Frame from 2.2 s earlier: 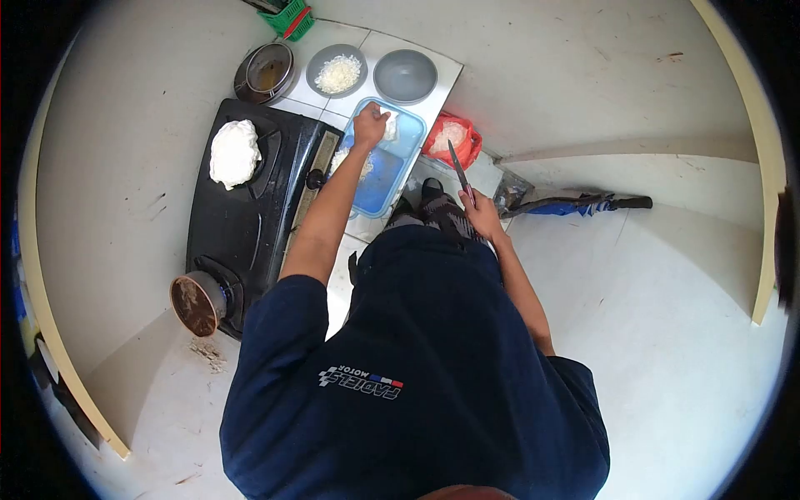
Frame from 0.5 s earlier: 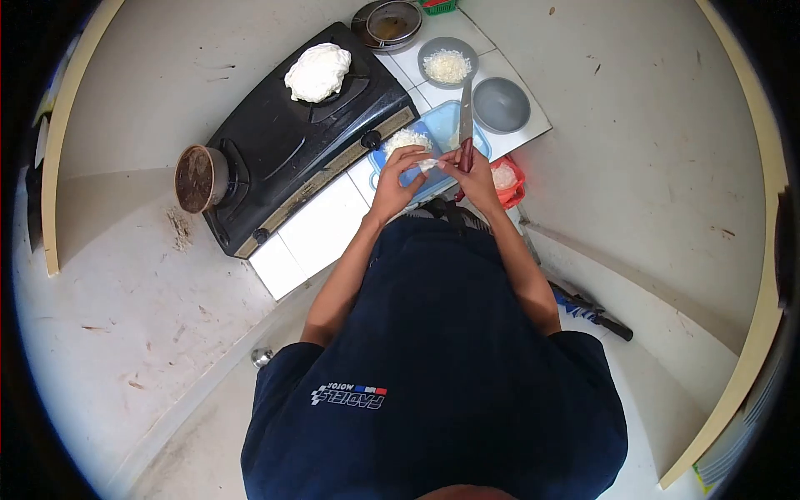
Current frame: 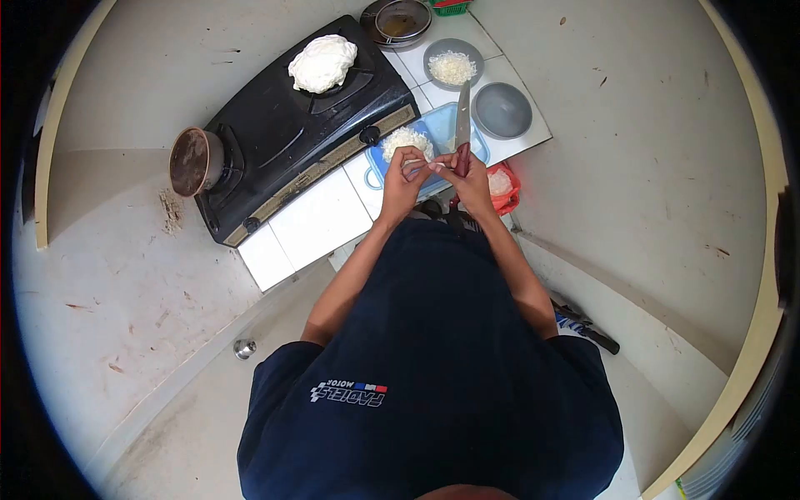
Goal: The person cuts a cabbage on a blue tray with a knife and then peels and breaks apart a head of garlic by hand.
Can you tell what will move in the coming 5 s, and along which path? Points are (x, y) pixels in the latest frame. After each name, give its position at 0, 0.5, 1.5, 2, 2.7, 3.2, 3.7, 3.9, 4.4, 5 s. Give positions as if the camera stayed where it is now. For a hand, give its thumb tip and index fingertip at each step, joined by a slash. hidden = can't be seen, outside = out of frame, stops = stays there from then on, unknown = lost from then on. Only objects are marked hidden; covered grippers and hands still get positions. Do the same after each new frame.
kitchen knife with dark red handle: (462, 127) (461, 124) (450, 129) (449, 131) (461, 131) (456, 131) (460, 139) (463, 145) (459, 156) (430, 179)
small piece of white cabbage leaf: (431, 166) (433, 157) (428, 174) (428, 174) (428, 162) (425, 159) (412, 170) (396, 179) (403, 179) (403, 178)
left hand: (432, 166)/(423, 152) (429, 164)/(431, 156) (424, 167)/(428, 168) (425, 170)/(429, 169) (422, 168)/(427, 156) (431, 162)/(432, 155) (417, 173)/(413, 169) (402, 182)/(395, 177) (404, 184)/(402, 177) (399, 179)/(401, 178)
right hand: (436, 165)/(454, 168) (434, 164)/(452, 164) (432, 171)/(437, 164) (431, 170)/(438, 165) (437, 163)/(448, 161) (430, 166)/(446, 163) (439, 169)/(449, 170) (445, 172)/(452, 175) (442, 183)/(451, 187) (432, 198)/(442, 203)

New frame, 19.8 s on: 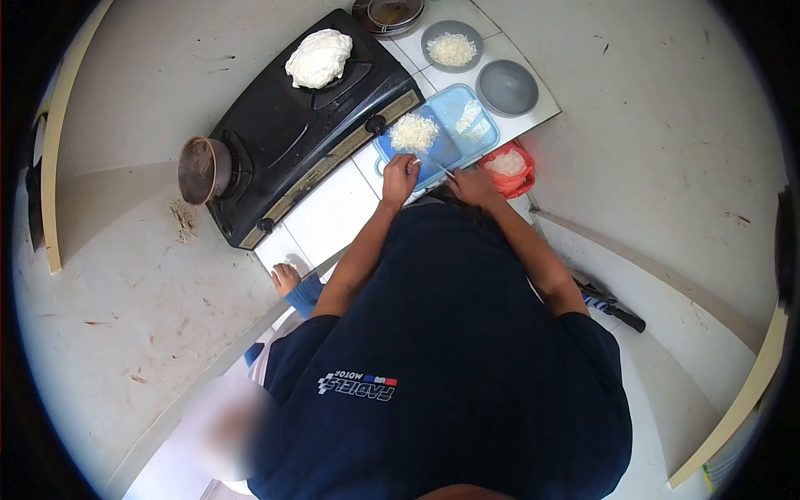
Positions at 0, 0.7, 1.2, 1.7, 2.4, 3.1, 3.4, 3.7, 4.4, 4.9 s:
small piece of white cabbage leaf: (415, 161) (399, 173) (395, 173) (413, 162) stops
left hand: (418, 164)/(416, 160) (403, 176)/(398, 168) (399, 175)/(394, 170) (416, 166)/(412, 160) (421, 166)/(419, 162) stops
right hand: (449, 182)/(459, 177) (460, 167)/(467, 161) (443, 164)/(451, 157) (448, 167)/(460, 169) (446, 185)/(458, 183) (446, 182)/(457, 181) (448, 185)/(458, 183) (444, 186)/(456, 185) (446, 185)/(455, 184) (438, 183)/(447, 184)

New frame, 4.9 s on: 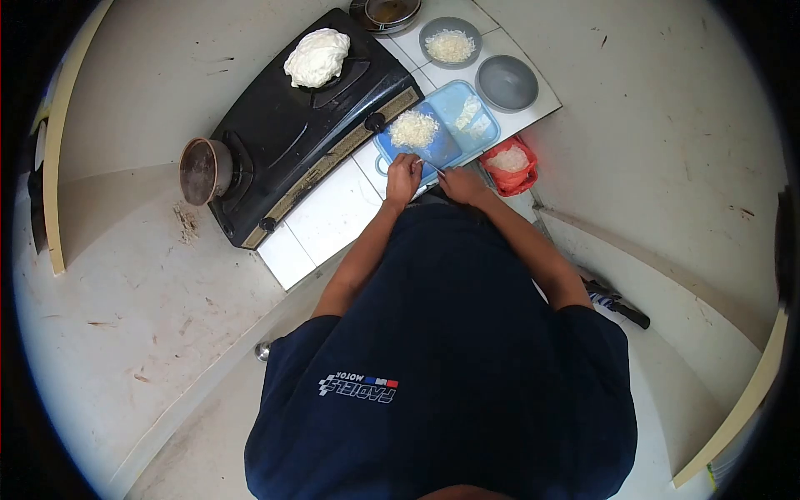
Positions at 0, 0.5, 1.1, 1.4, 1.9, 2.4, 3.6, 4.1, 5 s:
kitchen knife with dark red handle: (435, 167) (439, 163) (433, 147) (432, 146) (455, 144) (463, 149) (443, 157) (443, 172) (443, 171)
small piece of white cabbage leaf: (418, 161) (417, 164) (387, 174) (407, 176) hidden hidden (416, 160) stops
left hand: (421, 162)/(419, 159) (419, 168)/(418, 163) (392, 177)/(385, 170) (414, 176)/(410, 147) (420, 173)/(430, 135) (410, 170)/(397, 135) (420, 163)/(417, 158) stops
right hand: (439, 180)/(448, 180) (442, 172)/(453, 171) (446, 156)/(455, 149) (447, 153)/(453, 145) (468, 152)/(477, 146) (482, 149)/(485, 141) (454, 172)/(466, 168) (452, 184)/(463, 181) (449, 185)/(459, 179)

